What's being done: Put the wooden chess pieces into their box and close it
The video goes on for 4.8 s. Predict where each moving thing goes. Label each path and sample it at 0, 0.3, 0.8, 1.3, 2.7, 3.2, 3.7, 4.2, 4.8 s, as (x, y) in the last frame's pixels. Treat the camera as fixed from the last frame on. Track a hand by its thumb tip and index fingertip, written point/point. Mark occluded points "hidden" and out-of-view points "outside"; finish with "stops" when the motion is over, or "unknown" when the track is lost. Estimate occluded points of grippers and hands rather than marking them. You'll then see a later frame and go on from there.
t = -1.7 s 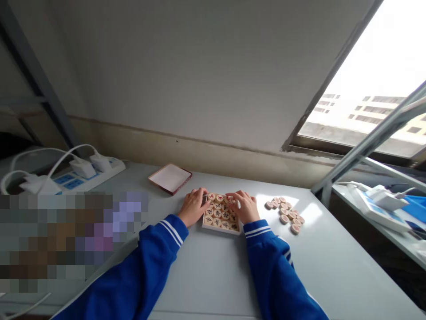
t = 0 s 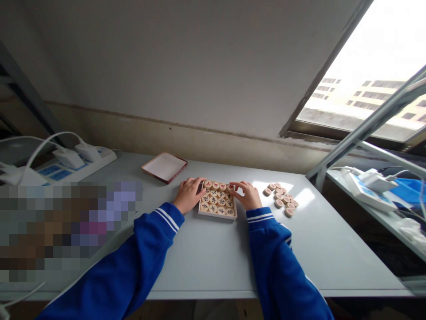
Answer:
round wooden chess piece: (268, 191) (268, 191) (268, 191) (264, 192) (213, 189) (208, 191) stops
round wooden chess piece: hidden hidden hidden hidden hidden (267, 189) (235, 187) (216, 190) (215, 191)
left hand: (204, 189)/(207, 182) (205, 188)/(207, 182) (205, 188)/(207, 181) (202, 185)/(199, 192) (210, 190)/(200, 198) stops
right hand: (230, 190)/(229, 184) (229, 189)/(228, 183) (228, 189)/(227, 180) (265, 190)/(265, 188) (218, 190)/(216, 187) (267, 187)/(266, 185) (236, 187)/(236, 181) (217, 193)/(215, 190) (217, 196)/(216, 190)

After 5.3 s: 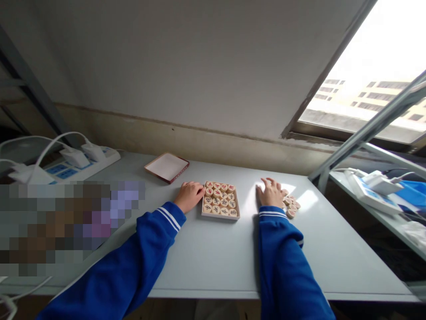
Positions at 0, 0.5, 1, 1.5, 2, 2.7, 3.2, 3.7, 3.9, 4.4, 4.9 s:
round wooden chess piece: (252, 188) (235, 189) (225, 193) stops
round wooden chess piece: (280, 205) (280, 205) (280, 205) (277, 203) (277, 205) (232, 195) stops
round wooden chess piece: hidden hidden hidden hidden hidden (279, 196) (274, 197) (270, 198) (257, 198) (208, 198) (207, 198)
left hand: (205, 188)/(202, 196) (205, 188)/(203, 196) (205, 188)/(202, 196) (205, 188)/(202, 196) (205, 188)/(202, 196) (205, 188)/(202, 196) (205, 188)/(202, 196) (205, 188)/(202, 196) (205, 188)/(201, 196) (205, 192)/(201, 201) (210, 193)/(197, 206)
right hand: (258, 185)/(259, 179) (234, 192)/(233, 185) (227, 195)/(224, 188) (275, 203)/(275, 200) (275, 205)/(274, 202) (234, 198)/(230, 191) (253, 191)/(253, 183) (269, 195)/(272, 197) (256, 198)/(259, 198) (210, 203)/(210, 196) (214, 202)/(220, 182)

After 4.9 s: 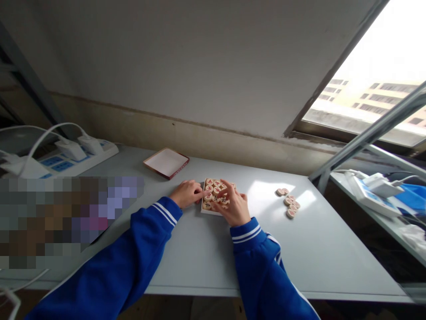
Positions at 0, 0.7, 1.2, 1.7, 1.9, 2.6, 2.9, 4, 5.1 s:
round wooden chess piece: (280, 192) (278, 191) (256, 195) (224, 194) (217, 197) stops
round wooden chess piece: (285, 191) (285, 191) (285, 191) (285, 191) (285, 191) (285, 191) (284, 192) (234, 197) (233, 200)
right hand: (214, 199)/(220, 179) (274, 195)/(279, 189) (257, 192)/(257, 191) (223, 198)/(224, 192) (216, 200)/(216, 194) (242, 191)/(240, 189) (276, 192)/(282, 185) (232, 201)/(232, 194) (232, 199)/(230, 192)

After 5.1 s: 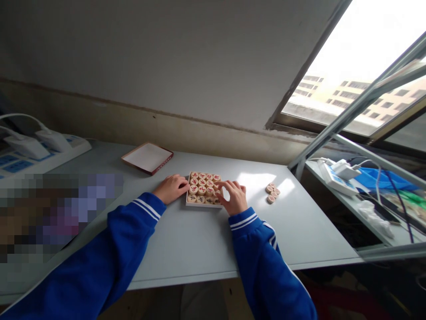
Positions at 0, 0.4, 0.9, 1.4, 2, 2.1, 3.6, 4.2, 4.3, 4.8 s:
round wooden chess piece: (217, 191) (207, 189) stops
round wooden chess piece: (270, 188) (268, 188) (252, 183) (235, 183) (218, 191) (218, 192) (219, 188) stops
right hand: (217, 190)/(215, 184) (265, 185)/(278, 177) (251, 185)/(250, 181) (233, 185)/(233, 182) (217, 194)/(216, 188) (217, 195)/(216, 188) (238, 185)/(240, 184) (232, 191)/(235, 188) (232, 193)/(235, 188) (229, 190)/(231, 183)

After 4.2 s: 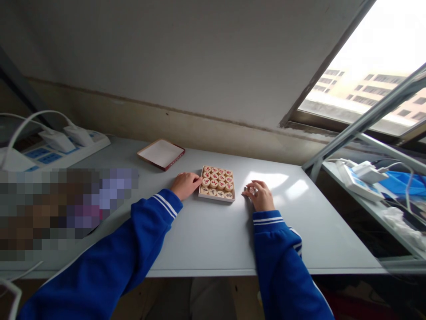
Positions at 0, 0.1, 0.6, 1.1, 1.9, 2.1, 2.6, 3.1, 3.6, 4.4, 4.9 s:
round wooden chess piece: (246, 193) (246, 193) (243, 186) (206, 188) stops
round wooden chess piece: hidden hidden hidden (252, 187) (251, 186) (251, 186) (217, 188) (214, 190) stops
round wooden chess piece: hidden hidden hidden (259, 194) (259, 194) (259, 194) (259, 194) (259, 194) (259, 193) (222, 192) (222, 192)
left hand: (203, 177)/(199, 185) (202, 177)/(199, 186) (201, 180)/(197, 188) (203, 181)/(196, 195) (207, 186)/(197, 195) (205, 184)/(197, 195) (201, 186)/(197, 195) stops
right hand: (243, 189)/(246, 187) (242, 191)/(245, 187) (240, 188)/(242, 182) (207, 192)/(208, 184) (242, 182)/(242, 178) (251, 184)/(249, 184) (216, 190)/(214, 183) (214, 192)/(213, 185) (256, 191)/(258, 189) (222, 193)/(221, 187) (233, 189)/(231, 188)

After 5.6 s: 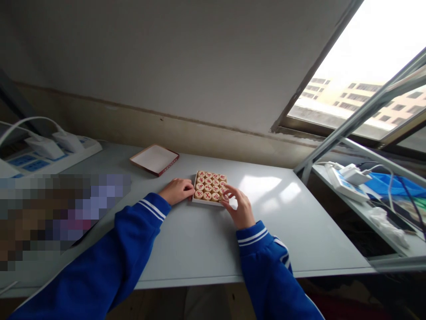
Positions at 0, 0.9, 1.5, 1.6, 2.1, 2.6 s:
red printed box lid: (154, 159) (154, 159) (154, 158) (156, 159) (185, 151) (223, 183)
left hand: (195, 190)/(190, 199) (195, 190)/(190, 196) (169, 173)/(173, 161) (167, 171)/(173, 164) (163, 157)/(164, 150) (203, 174)/(201, 165)
right hand: (222, 198)/(224, 186) (232, 197)/(229, 191) (230, 200)/(227, 195) (230, 200)/(226, 195) (239, 197)/(234, 192) (225, 204)/(243, 179)

